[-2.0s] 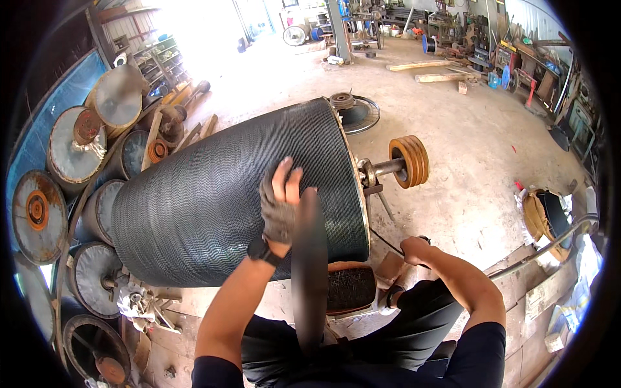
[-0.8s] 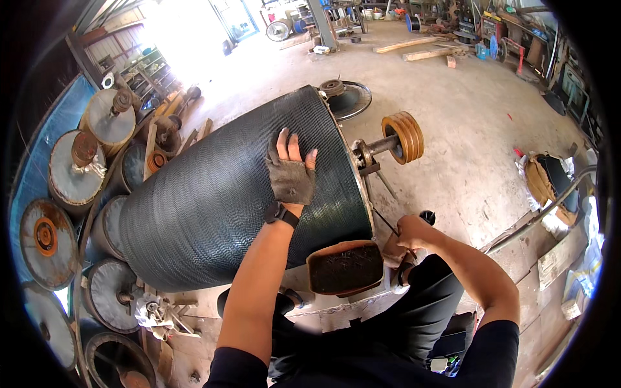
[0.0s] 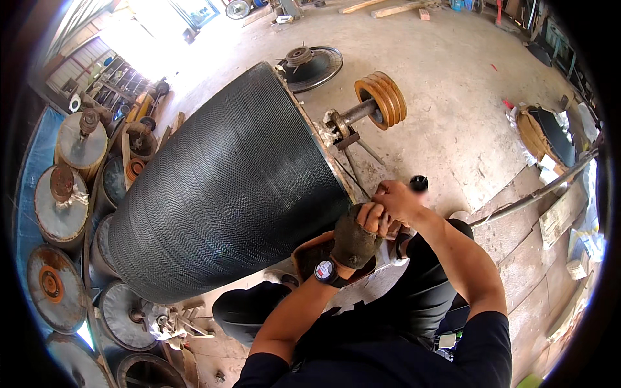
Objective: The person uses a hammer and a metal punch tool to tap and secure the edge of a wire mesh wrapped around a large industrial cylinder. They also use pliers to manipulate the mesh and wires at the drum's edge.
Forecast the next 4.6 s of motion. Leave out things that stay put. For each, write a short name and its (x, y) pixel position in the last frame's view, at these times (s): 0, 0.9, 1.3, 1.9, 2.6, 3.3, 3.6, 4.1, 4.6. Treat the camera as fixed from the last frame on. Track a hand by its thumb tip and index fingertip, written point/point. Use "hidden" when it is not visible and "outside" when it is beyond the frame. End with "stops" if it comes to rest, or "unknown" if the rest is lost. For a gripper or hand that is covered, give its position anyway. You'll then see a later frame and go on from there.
large wire-wrapped cylinder: (228, 189) (228, 189) (228, 189) (228, 189) (217, 184) (216, 185) (220, 190) stops
thin serrated metal wire strip: (359, 186) (326, 205) (349, 204) (332, 167) (331, 164) (332, 166) (331, 169) stops
left hand: (385, 217)/(382, 206) (350, 203)/(342, 181) (366, 206)/(362, 184) (315, 159)/(289, 138) (331, 156)/(293, 129) (335, 167)/(302, 145) (335, 223)/(326, 206) (336, 277)/(335, 271) (331, 275)/(330, 268)
right hand: (373, 198)/(379, 202) (370, 239)/(363, 214) (387, 249)/(375, 227) (360, 209)/(346, 179) (350, 208)/(340, 180) (352, 215)/(341, 186) stops

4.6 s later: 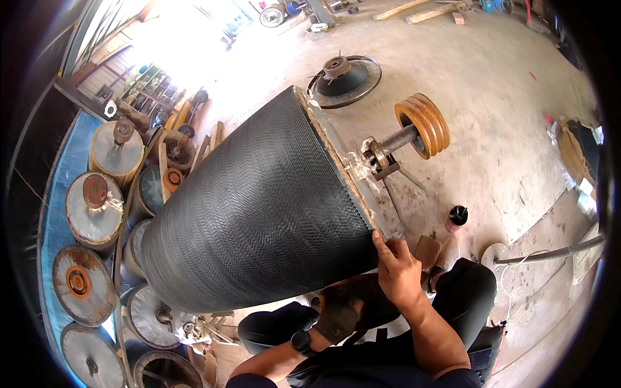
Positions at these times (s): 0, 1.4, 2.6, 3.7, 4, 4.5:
thin serrated metal wire strip: (365, 214) (359, 212) (364, 213) (365, 220) (372, 218) (376, 225)
dark-handled pliers: hidden hidden hidden (478, 260) (480, 274) hidden
left hand: (358, 310)/(358, 303) (308, 176)/(311, 157) (347, 193)/(346, 148) (338, 185)/(332, 145) (347, 190)/(339, 149) (349, 193)/(340, 149)
right hand: (386, 258)/(375, 233) (385, 256)/(371, 230) (386, 257)/(372, 230) (481, 260)/(482, 260) (459, 305)/(460, 306) (484, 280)/(491, 280)

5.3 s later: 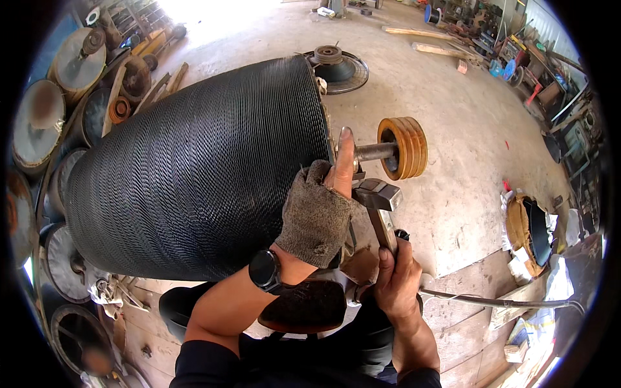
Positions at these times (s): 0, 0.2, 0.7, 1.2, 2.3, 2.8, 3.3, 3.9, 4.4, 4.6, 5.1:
steel hammer: (380, 211) (379, 213) (378, 209) (380, 208) (362, 206) (392, 210) (391, 211) (386, 205) (413, 223) (377, 208) (422, 222)
left hand: (343, 198)/(344, 129) (344, 197)/(343, 129) (347, 185)/(342, 126) (346, 186)/(341, 129) (352, 212)/(327, 162) (353, 217)/(320, 177) (343, 212)/(319, 178) (345, 212)/(325, 177) (349, 215)/(323, 179) (349, 216)/(323, 180) (341, 209)/(325, 177)
right hand: (381, 250)/(388, 242) (383, 250)/(389, 242) (382, 247)/(386, 239) (380, 246)/(386, 244) (344, 245)/(358, 254) (373, 244)/(380, 242) (387, 247)/(387, 246) (386, 247)/(386, 250) (395, 253)/(391, 254) (381, 243)/(381, 248) (385, 249)/(386, 249)

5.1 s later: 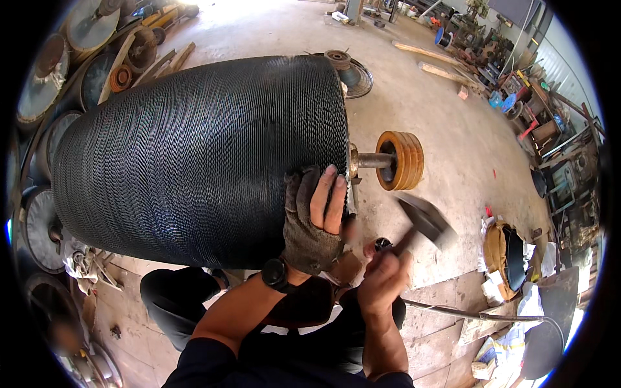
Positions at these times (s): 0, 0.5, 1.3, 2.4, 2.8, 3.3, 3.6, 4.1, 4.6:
steel hammer: (415, 231) (406, 231) (365, 209) (360, 207) (360, 206) (360, 205) (362, 205) (361, 205) (364, 211)
left hand: (345, 209)/(337, 177) (357, 218)/(337, 177) (363, 225)/(336, 175) (275, 312)/(277, 305) (288, 302)/(299, 291) (334, 219)/(339, 215) (330, 217)/(332, 209) (336, 218)/(343, 211) (335, 220)/(340, 213)
right hand: (380, 252)/(378, 252) (377, 247)/(373, 249) (343, 245)/(348, 243) (333, 243)/(348, 248) (333, 243)/(346, 247) (332, 242)/(345, 245) (335, 242)/(347, 246) (334, 242)/(346, 245) (341, 245)/(352, 255)

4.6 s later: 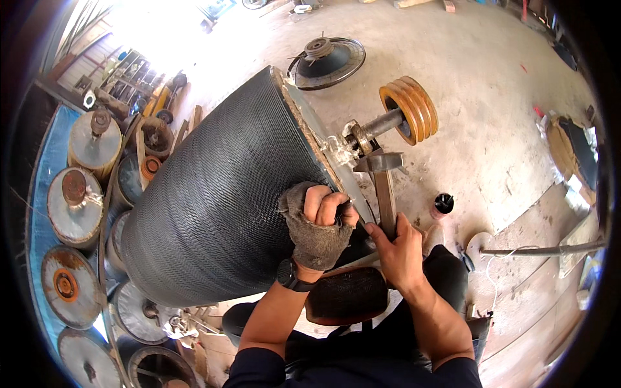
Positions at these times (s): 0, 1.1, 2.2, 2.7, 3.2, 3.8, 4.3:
steel hammer: (382, 182) (412, 218) (443, 216) (440, 226) (397, 208) (409, 201) (401, 199)
left hand: (347, 206)/(343, 199) (353, 207)/(347, 196) (346, 212)/(335, 211) stops
right hand: (370, 227)/(390, 232) (402, 249)/(413, 241) (407, 251)/(410, 244) (418, 250)/(408, 257) (397, 244)/(399, 245) (410, 231)/(397, 247) (403, 228)/(393, 240)

